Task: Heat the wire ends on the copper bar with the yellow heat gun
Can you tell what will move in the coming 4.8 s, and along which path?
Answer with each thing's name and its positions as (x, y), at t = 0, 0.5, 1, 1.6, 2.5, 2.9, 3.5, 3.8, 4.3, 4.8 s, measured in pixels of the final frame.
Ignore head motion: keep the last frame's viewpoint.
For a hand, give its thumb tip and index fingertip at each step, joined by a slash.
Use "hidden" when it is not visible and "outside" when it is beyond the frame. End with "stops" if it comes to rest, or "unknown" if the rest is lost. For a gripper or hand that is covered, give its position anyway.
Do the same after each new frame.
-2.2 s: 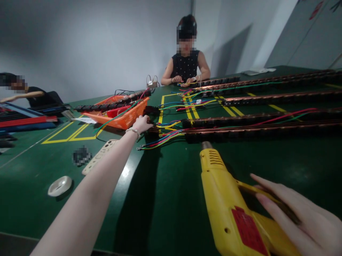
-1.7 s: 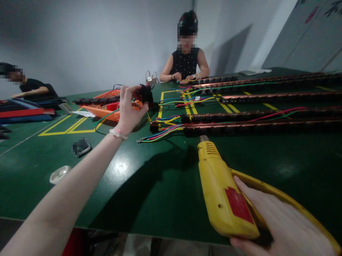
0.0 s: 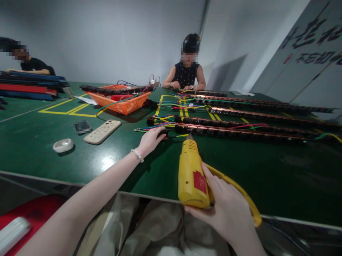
yellow heat gun: (194, 176) (174, 177) (189, 173) (204, 169) (168, 167) (165, 167) (190, 166) (196, 165) (188, 166) (184, 167)
right hand: (187, 203)/(204, 164) (169, 220)/(182, 162) (192, 211)/(197, 160) (200, 194)/(213, 160) (152, 195)/(180, 159) (156, 198)/(175, 156) (191, 198)/(198, 156) (193, 193)/(205, 157) (181, 193)/(198, 158) (177, 197)/(195, 159)

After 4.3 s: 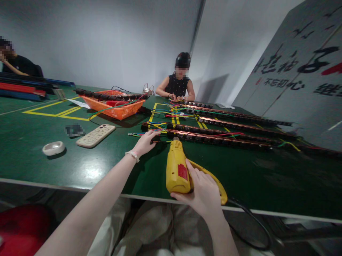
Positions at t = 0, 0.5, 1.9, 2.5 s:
yellow heat gun: (178, 168) (175, 169) (173, 171) (191, 168)
right hand: (172, 192)/(187, 161) (168, 195)/(185, 161) (171, 203)/(179, 160) (188, 193)/(198, 160)

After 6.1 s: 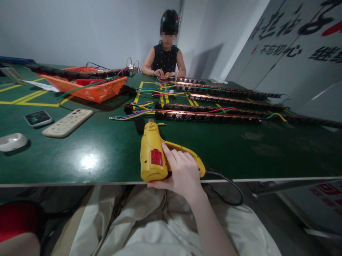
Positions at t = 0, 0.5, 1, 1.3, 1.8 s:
yellow heat gun: (154, 153) (154, 153) (165, 154) (172, 152) (167, 153)
right hand: (148, 187)/(164, 143) (147, 188)/(164, 143) (164, 189)/(173, 144) (171, 183)/(180, 142) (164, 179)/(174, 142)

